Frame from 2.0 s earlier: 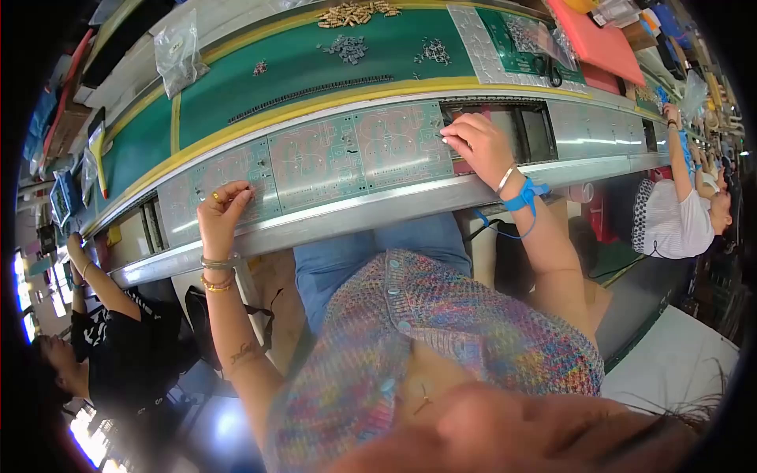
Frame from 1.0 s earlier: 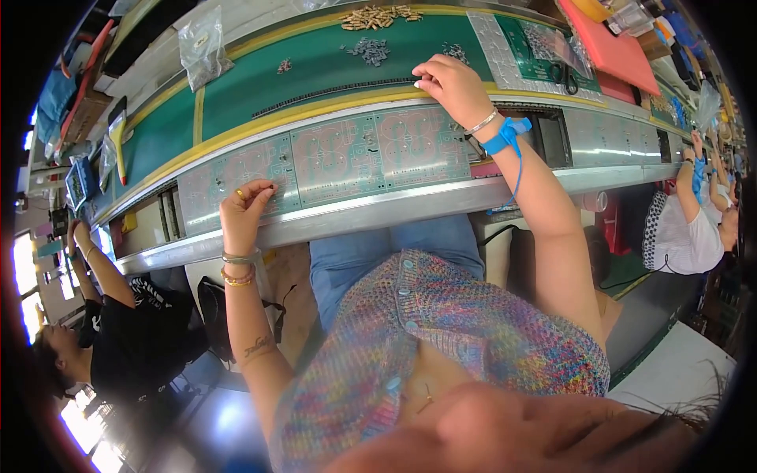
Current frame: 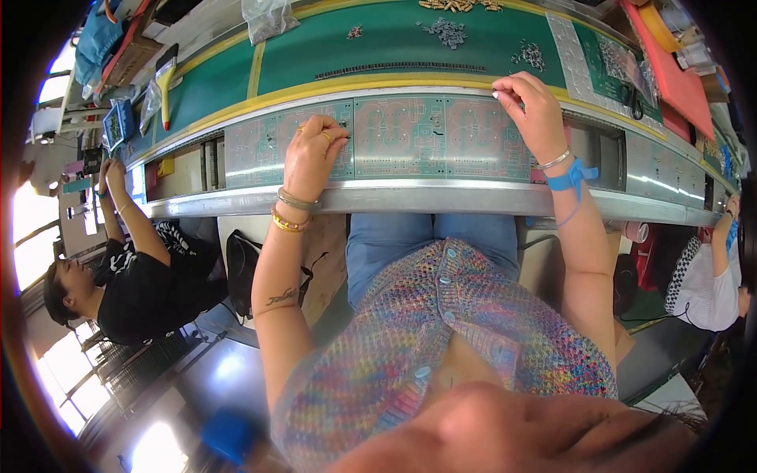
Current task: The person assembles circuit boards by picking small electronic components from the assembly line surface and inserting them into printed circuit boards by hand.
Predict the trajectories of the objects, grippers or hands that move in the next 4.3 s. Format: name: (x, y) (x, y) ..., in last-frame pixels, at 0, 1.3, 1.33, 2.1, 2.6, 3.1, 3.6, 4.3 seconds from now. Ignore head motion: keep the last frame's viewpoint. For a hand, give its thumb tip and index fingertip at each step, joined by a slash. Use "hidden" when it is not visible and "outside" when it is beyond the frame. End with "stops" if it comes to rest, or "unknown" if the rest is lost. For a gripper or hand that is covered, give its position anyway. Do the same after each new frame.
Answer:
small black electronic component: hidden hidden hidden (290, 161) (290, 164) (291, 164) (292, 164) (274, 149)
left hand: (345, 142)/(345, 134) (328, 76)/(327, 73) (328, 76)/(326, 73) (288, 168)/(286, 162) (288, 172)/(286, 165) unknown
right hand: (500, 96)/(501, 89) (494, 108)/(493, 101) (493, 108)/(493, 102) (453, 140)/(451, 132) (455, 139)/(455, 133) (452, 137)/(452, 131) (452, 138)/(453, 133) (464, 189)/(456, 176)

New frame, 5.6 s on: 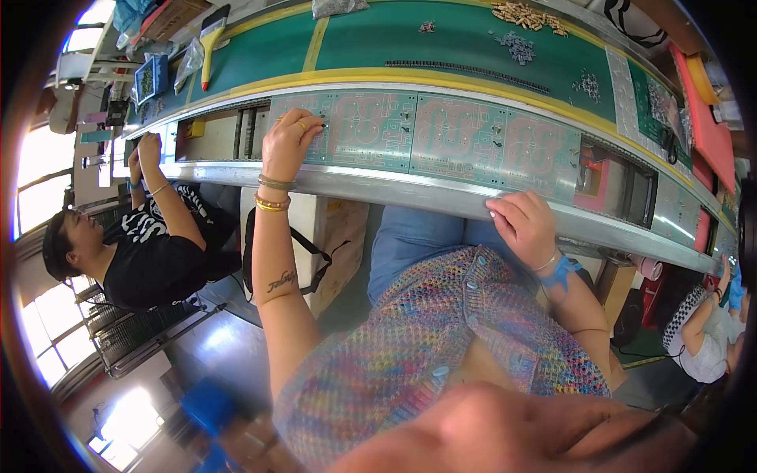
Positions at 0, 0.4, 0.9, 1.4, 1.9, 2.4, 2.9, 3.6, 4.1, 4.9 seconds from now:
left hand: (321, 127)/(321, 123) (316, 135)/(321, 127) (419, 105)/(420, 98) (557, 99)/(559, 98) (546, 94)/(552, 91) (382, 150)/(384, 144) (393, 144)/(391, 138) (391, 143)/(391, 138) (384, 165)/(382, 140) (403, 182)/(395, 145)

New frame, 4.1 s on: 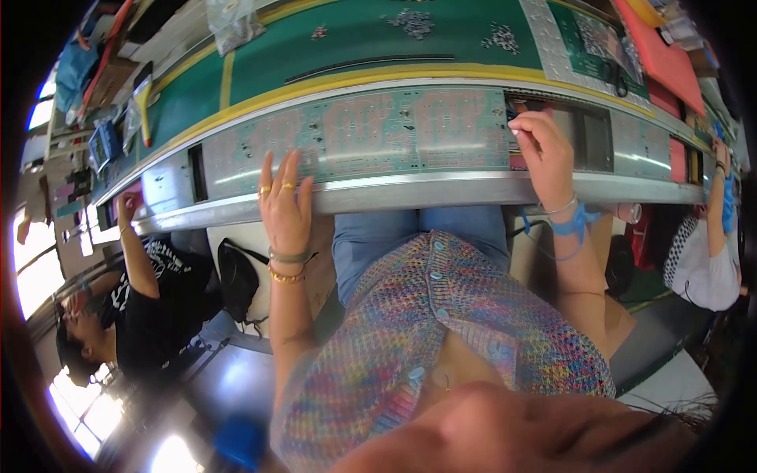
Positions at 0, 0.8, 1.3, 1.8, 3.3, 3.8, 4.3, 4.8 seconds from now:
tiny dark electronic component: hidden hidden hidden hidden (370, 70) (247, 171) (259, 164) (260, 161)
left hand: (310, 179)/(301, 156) (334, 190)/(314, 157) (332, 190)/(314, 157) (434, 79)/(432, 74) (358, 71)/(366, 66) (246, 176)/(245, 171) (259, 170)/(257, 164) (260, 167)/(258, 162)
right hand: (516, 131)/(515, 123) (523, 143)/(524, 134) (519, 140)/(520, 133) (505, 51)/(496, 44) (479, 58)/(474, 52) (498, 69)/(499, 64) (509, 64)/(508, 59) (509, 59)/(507, 53)

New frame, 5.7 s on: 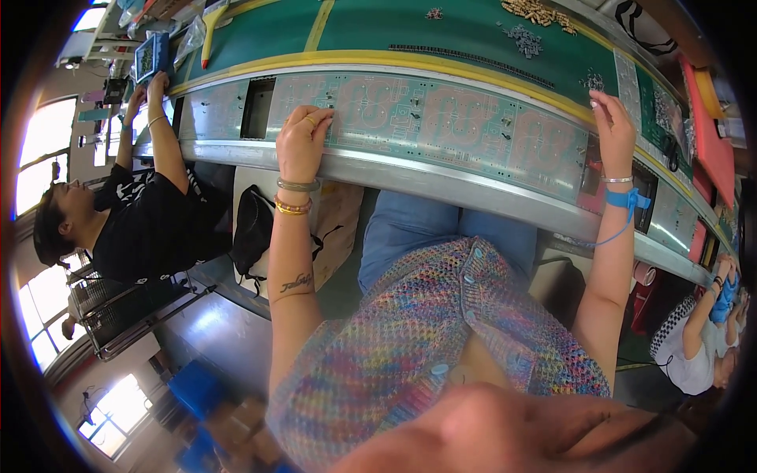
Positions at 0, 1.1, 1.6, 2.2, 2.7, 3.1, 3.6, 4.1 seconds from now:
left hand: (330, 121)/(333, 113) (336, 147)/(329, 121) (334, 147)/(329, 121) (332, 148)/(328, 122) (334, 150)/(330, 124) (414, 70)/(416, 55) (490, 25)/(485, 19) (495, 27)/(496, 20)
right hand: (597, 104)/(595, 96) (528, 163)/(529, 156) (528, 159)/(529, 152) (524, 161)/(527, 154) (569, 113)/(570, 108) (543, 56)/(541, 50) (547, 64)/(545, 60) (593, 166)/(596, 162)

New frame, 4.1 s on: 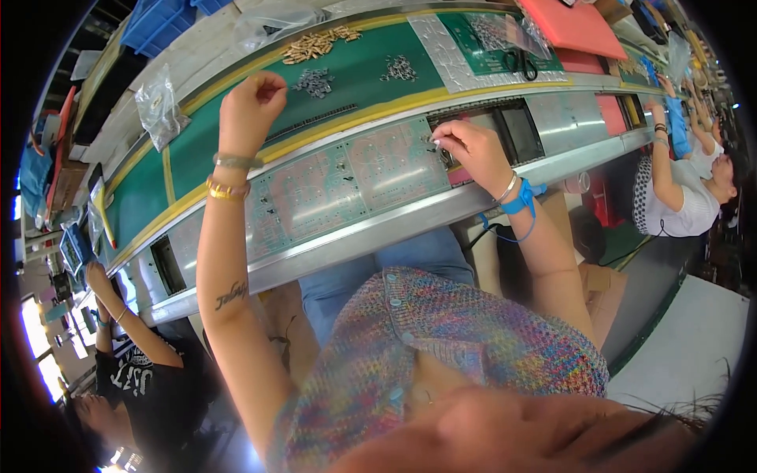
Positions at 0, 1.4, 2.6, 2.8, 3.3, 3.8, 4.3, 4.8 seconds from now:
tiny reddish electronic component: (285, 88) (277, 212) hidden hidden hidden hidden hidden hidden
small blue-grey electronic component: hidden hidden hidden hidden hidden (323, 79) (283, 161) (210, 240)
left hand: (284, 93)/(283, 86) (273, 217)/(271, 211) (322, 74)/(315, 70) (339, 79)/(330, 74) (324, 88)/(318, 86) (320, 87)/(317, 77) (278, 167)/(276, 157) (212, 243)/(209, 237)
right hand: (440, 143)/(441, 138) (337, 86)/(343, 80) (355, 116)/(352, 112) (370, 128)/(367, 122) (363, 161)/(362, 154) (373, 179)/(372, 174) (372, 180)/(371, 171) (371, 179)/(371, 166)

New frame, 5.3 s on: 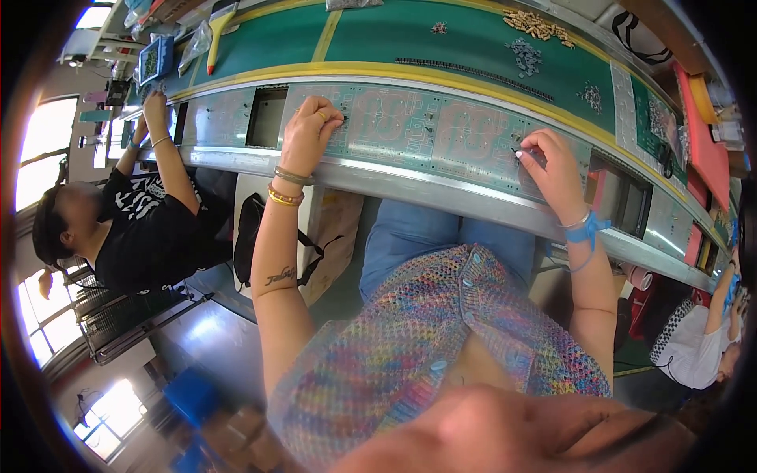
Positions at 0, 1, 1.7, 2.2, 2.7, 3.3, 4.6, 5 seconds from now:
left hand: (340, 123)/(339, 119) (428, 33)/(437, 32) (406, 41)/(417, 38) (418, 44)/(419, 41) (422, 38)/(422, 39) (449, 48)/(456, 46) (544, 191)/(548, 189) (543, 191)/(548, 192)

